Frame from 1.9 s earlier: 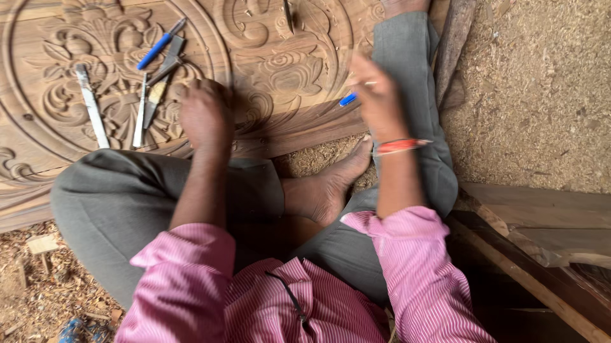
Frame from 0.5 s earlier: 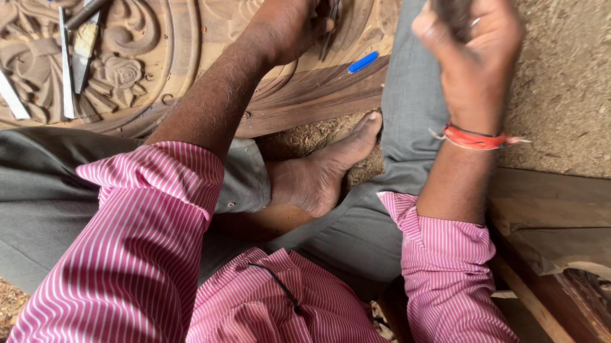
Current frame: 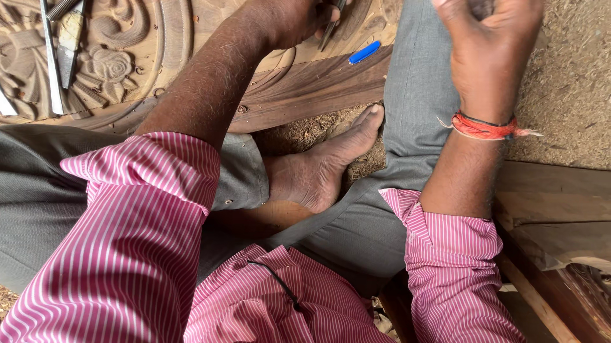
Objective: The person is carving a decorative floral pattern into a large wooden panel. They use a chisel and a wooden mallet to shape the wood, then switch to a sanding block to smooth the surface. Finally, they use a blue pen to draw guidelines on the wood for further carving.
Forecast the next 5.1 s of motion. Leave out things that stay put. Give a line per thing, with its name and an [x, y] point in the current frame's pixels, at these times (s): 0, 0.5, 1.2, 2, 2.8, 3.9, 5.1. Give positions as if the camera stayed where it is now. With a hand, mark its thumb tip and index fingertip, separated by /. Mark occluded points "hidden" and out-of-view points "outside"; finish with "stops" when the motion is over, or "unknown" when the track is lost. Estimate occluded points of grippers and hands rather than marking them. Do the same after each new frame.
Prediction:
dark wooden mallet stick: [480, 9] [463, 11] [494, 11] [479, 27] [476, 33] [431, 39] [415, 43]
thin metal carving chisel: [331, 24] [332, 28] [332, 27] [331, 36] stops
left hand: [336, 10]/[328, 19] [332, 14]/[336, 9] [336, 16]/[334, 14] [335, 30]/[337, 18] [331, 33]/[333, 26] [338, 37]/[344, 27] [331, 40]/[340, 31]
right hand: [439, 1]/[449, 1] [434, 11]/[441, 5] [455, 11]/[466, 5] [447, 39]/[460, 19] [445, 44]/[458, 20] [421, 73]/[447, 14] [409, 79]/[438, 23]

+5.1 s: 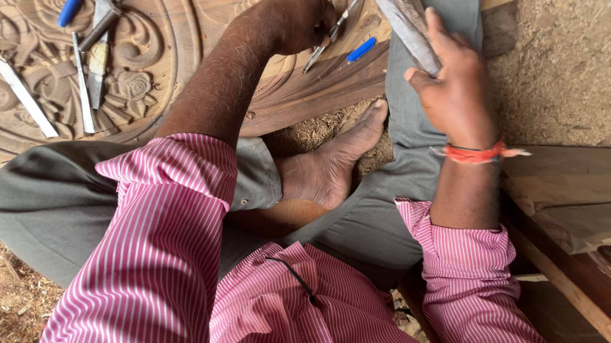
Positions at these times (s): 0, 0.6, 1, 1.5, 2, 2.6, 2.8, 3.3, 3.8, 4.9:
dark wooden mallet stick: [409, 30] [448, 34] [441, 37] [462, 34] [433, 39] [407, 42] [402, 46] [460, 51] [480, 30] [466, 32]
thin metal carving chisel: [330, 35] [328, 38] [330, 40] [328, 40] [329, 41] [330, 42] [330, 43] [359, 50] [388, 56] [221, 112]
blue pen cap: [361, 50] [361, 50] [361, 50] [361, 50] [361, 50] [361, 50] [361, 50] [355, 58] hidden [36, 59]
left hand: [327, 38]/[335, 28] [324, 43]/[331, 34] [322, 45]/[331, 37] [320, 45]/[328, 40] [319, 48]/[330, 42] [317, 50]/[327, 46] [313, 55]/[325, 52] [351, 42]/[349, 35] [369, 66]/[363, 56] [199, 127]/[186, 134]
right hand: [408, 69]/[433, 6] [424, 62]/outside [421, 67]/[460, 5] [433, 61]/[474, 3] [414, 72]/[456, 14] [401, 87]/[437, 29] [407, 87]/[443, 32] [451, 50]/[447, 28] [475, 38]/[459, 22] [453, 43]/[443, 32]

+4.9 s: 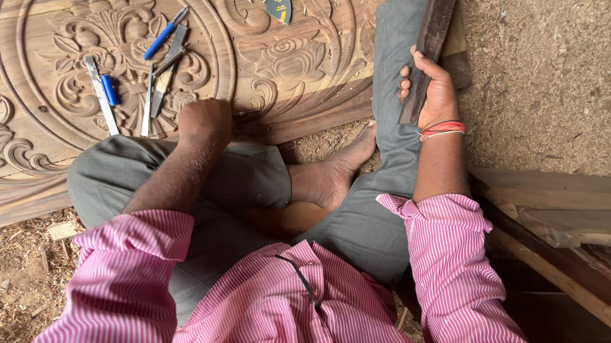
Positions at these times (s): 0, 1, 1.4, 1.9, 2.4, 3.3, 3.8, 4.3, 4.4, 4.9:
dark wooden mallet stick: [430, 46] [420, 64] [386, 74] [383, 78] [388, 77] [389, 73] [359, 76] [367, 82] [370, 79] [418, 78]
thin metal carving chisel: [241, 114] [239, 57] [328, 43] hidden hidden hidden [334, 57] [343, 61] [344, 61] [331, 69]
left hand: [222, 125]/[212, 130] [248, 66]/[250, 68] [315, 55]/[311, 46] unknown
right hand: [420, 54]/[413, 48] [419, 75]/[401, 68] [365, 97]/[382, 71] [363, 92]/[405, 55] [367, 85]/[406, 50] [371, 89]/[412, 53] [358, 96]/[398, 58] [349, 108]/[389, 72] [345, 110]/[383, 74] [371, 111]/[409, 81]

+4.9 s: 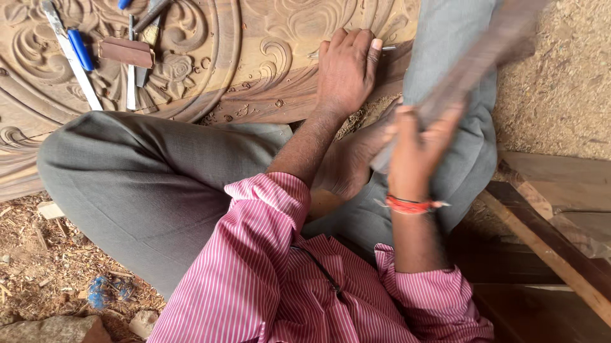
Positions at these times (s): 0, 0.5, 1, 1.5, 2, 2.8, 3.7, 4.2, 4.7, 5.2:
dark wooden mallet stick: [463, 76] [433, 67] [402, 68] [413, 84] [433, 91] [417, 102] [374, 110] [378, 117] [392, 129] [362, 122]
thin metal carving chisel: [351, 51] [350, 56] [349, 55] [346, 57] [344, 53] [340, 56] [335, 58] [335, 59] [330, 58] [323, 63]
left hand: [378, 41]/[368, 46] [374, 47]/[366, 52] [374, 48]/[366, 52] [372, 49]/[363, 57] [372, 48]/[362, 56] [369, 54]/[357, 52] [372, 56]/[357, 62] [371, 59]/[353, 70] [368, 62]/[343, 73] [348, 73]/[329, 77]
right hand: [401, 112]/[450, 77] [377, 115]/[423, 87] [364, 122]/[408, 98] [371, 130]/[413, 107] [376, 129]/[424, 111] [369, 135]/[405, 112] [348, 146]/[354, 142] [345, 147]/[349, 144] [346, 148]/[350, 143] [331, 159]/[335, 153]

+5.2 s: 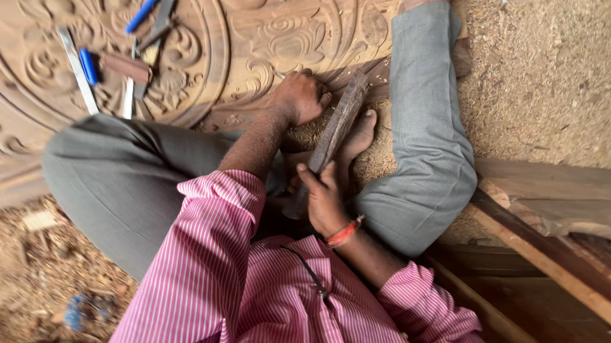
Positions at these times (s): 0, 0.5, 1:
dark wooden mallet stick: [334, 133] [360, 132] [357, 131]
thin metal carving chisel: [304, 90] [206, 78] [236, 103]
left hand: [325, 98]/[309, 102] [178, 45]/[192, 49] [233, 94]/[221, 87]
right hand: [307, 165]/[312, 161] [335, 155]/[340, 152] [332, 152]/[338, 152]

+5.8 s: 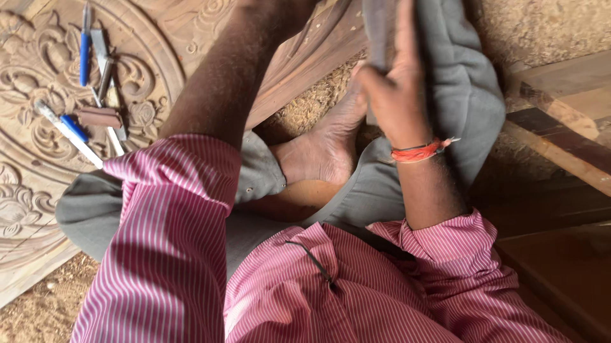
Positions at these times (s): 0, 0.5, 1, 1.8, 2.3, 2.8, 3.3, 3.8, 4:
dark wooden mallet stick: [381, 38] [415, 28] [407, 37] [400, 57] [358, 56] [371, 58] [400, 53] [360, 50] [355, 46]
thin metal carving chisel: hidden hidden hidden [339, 2] [326, 16] stops
left hand: [322, 10]/[318, 3] [323, 12]/[318, 5] [325, 14]/[320, 7] [322, 11]/[317, 2] [324, 9]/[316, 0] [308, 14]/[326, 4] [306, 17]/[319, 14] [306, 14]/[316, 11] [319, 12]/[308, 8]
right hand: [366, 70]/outside [371, 66]/outside [349, 80]/[415, 19] [346, 110]/[408, 56] [329, 116]/[383, 63] [333, 115]/[390, 71] [330, 116]/[388, 78] [326, 119]/[379, 74] [327, 118]/[378, 70]

